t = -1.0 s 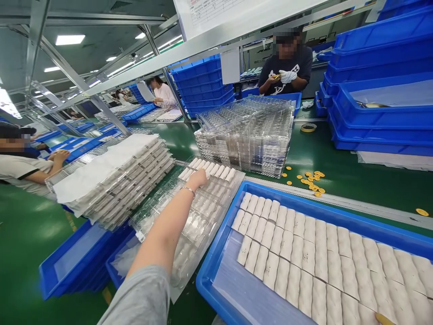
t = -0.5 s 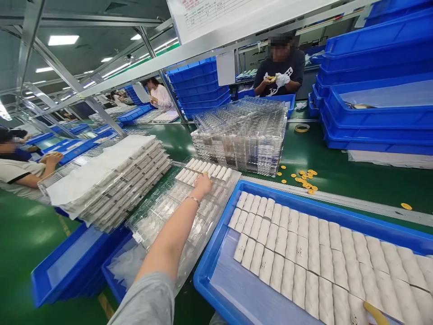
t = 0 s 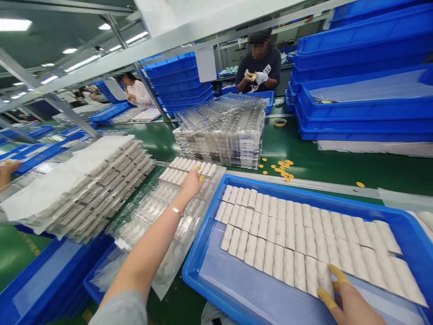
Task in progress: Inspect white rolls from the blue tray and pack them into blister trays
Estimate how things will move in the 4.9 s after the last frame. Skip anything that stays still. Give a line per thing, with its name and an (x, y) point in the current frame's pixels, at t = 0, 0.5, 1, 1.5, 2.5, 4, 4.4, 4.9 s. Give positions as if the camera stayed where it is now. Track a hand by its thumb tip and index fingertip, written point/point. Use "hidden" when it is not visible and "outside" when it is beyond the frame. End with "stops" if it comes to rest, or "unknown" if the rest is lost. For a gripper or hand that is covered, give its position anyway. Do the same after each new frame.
white textured roll: (227, 237) (227, 243) (228, 249) outside outside outside outside outside
white textured roll: (325, 280) (326, 282) (334, 299) outside outside outside outside outside
left hand: (208, 184)/(205, 178) (235, 244)/(232, 232) (235, 257)/(234, 235) outside/(291, 278) outside/(290, 312) outside/(291, 308) outside/(292, 309) outside/(290, 301)
right hand: (324, 284)/(328, 271) (320, 284)/(320, 271) (326, 291)/(326, 277) outside/(311, 284) unknown

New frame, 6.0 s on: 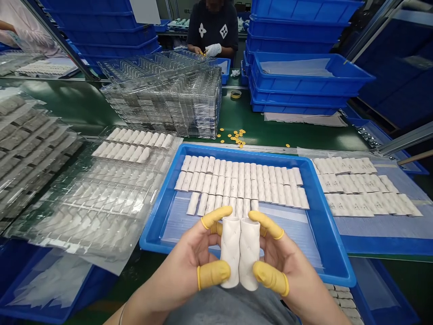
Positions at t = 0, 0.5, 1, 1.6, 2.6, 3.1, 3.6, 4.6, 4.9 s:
white textured roll: (231, 252) (231, 251) (232, 253) (230, 248) (229, 251) (230, 253) (229, 239) (233, 260) (233, 260)
white textured roll: (250, 254) (251, 249) (250, 252) (247, 251) (247, 256) (249, 251) (246, 243) (257, 261) (261, 259)
left hand: (227, 266)/(228, 209) (226, 254)/(228, 210) (226, 251)/(229, 212) (224, 255)/(225, 209) (227, 266)/(226, 215) (225, 253)/(227, 214) (233, 255)/(231, 213) (234, 265)/(247, 242) (231, 264)/(245, 242)
right hand: (257, 260)/(251, 214) (261, 242)/(254, 210) (260, 241)/(252, 212) (257, 253)/(251, 213) (255, 261)/(251, 221) (257, 250)/(250, 213) (242, 254)/(246, 216) (249, 263)/(243, 242) (254, 259)/(247, 242)

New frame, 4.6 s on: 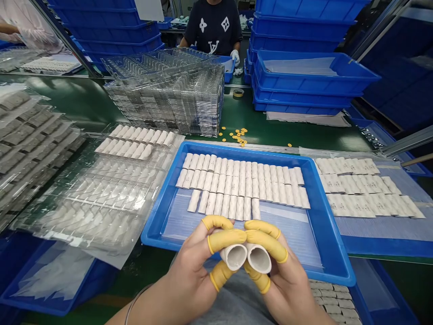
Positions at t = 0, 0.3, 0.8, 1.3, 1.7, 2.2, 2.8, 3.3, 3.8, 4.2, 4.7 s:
white textured roll: (234, 255) (234, 256) (231, 252) (234, 255) (228, 251) (230, 239) (235, 256) (235, 259) (233, 255) stops
white textured roll: (258, 256) (261, 256) (264, 279) (252, 276) (260, 260) (263, 236) (254, 251) (254, 259) (254, 258) stops
left hand: (235, 260)/(248, 237) (232, 259)/(246, 238) (229, 257)/(242, 237) (232, 260)/(245, 240) (230, 258)/(239, 237) (232, 234)/(231, 219) (232, 266)/(230, 213) (234, 277)/(231, 215) (234, 274)/(232, 216) (227, 256)/(228, 210) (228, 260)/(228, 213)
right hand: (250, 259)/(244, 238) (255, 255)/(248, 238) (265, 273)/(246, 265) (266, 275)/(240, 266) (269, 268)/(257, 259) (268, 249)/(277, 234) (258, 269)/(259, 217) (261, 277)/(255, 219) (265, 266)/(258, 218) (265, 254)/(260, 217) (265, 257)/(258, 217)

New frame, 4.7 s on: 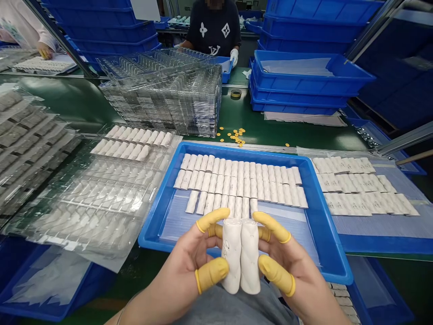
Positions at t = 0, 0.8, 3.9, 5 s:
white textured roll: (231, 255) (230, 253) (150, 154) (150, 154)
white textured roll: (250, 256) (250, 252) (158, 155) (158, 155)
white textured roll: (192, 201) (192, 201) (192, 201) (227, 245)
white textured roll: (254, 207) (254, 207) (254, 207) (245, 244)
left hand: (226, 262)/(226, 214) (227, 261)/(229, 216) (182, 166)/(179, 160) (229, 268)/(231, 209)
right hand: (263, 258)/(256, 217) (259, 257)/(253, 216) (265, 217)/(264, 209) (251, 257)/(244, 207)

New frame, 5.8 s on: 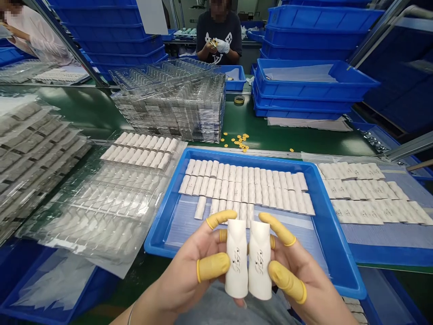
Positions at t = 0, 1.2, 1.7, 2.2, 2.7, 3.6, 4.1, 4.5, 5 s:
white textured roll: (237, 258) (235, 260) (238, 258) (239, 258) (237, 255) (237, 253) (236, 255) (235, 255) (242, 271)
left hand: (233, 256)/(239, 216) (237, 274)/(238, 217) (233, 269)/(233, 215) (231, 262)/(231, 214) (234, 261)/(233, 213) (236, 268)/(232, 212) (230, 262)/(230, 213) (239, 270)/(243, 233) (248, 282)/(259, 260)
right hand: (277, 261)/(258, 213) (269, 273)/(259, 222) (272, 266)/(260, 221) (271, 257)/(262, 219) (273, 266)/(262, 219) (269, 261)/(261, 217) (270, 257)/(261, 220) (254, 271)/(260, 228) (256, 272)/(259, 246)

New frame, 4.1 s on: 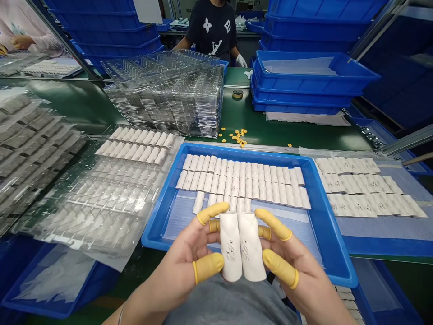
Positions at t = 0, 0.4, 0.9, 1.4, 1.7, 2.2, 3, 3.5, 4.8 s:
white textured roll: (231, 246) (230, 247) (237, 262) (226, 248) (225, 225) (234, 247) (234, 255) stops
white textured roll: (252, 246) (251, 248) (260, 256) (268, 254) (285, 244) (256, 249) (253, 257) (253, 256) (251, 253)
left hand: (225, 253)/(226, 206) (234, 262)/(238, 225) (242, 272)/(254, 251) (229, 254)/(234, 233) (224, 234)/(217, 224) (232, 262)/(222, 207) (225, 263)/(227, 213) (225, 260)/(226, 213) (229, 256)/(231, 214)
right hand: (265, 249)/(257, 213) (248, 262)/(255, 221) (251, 263)/(254, 238) (265, 259)/(272, 246) (283, 250)/(299, 246) (260, 264)/(265, 221) (265, 269)/(258, 216) (267, 261)/(262, 216) (258, 255)/(253, 216)

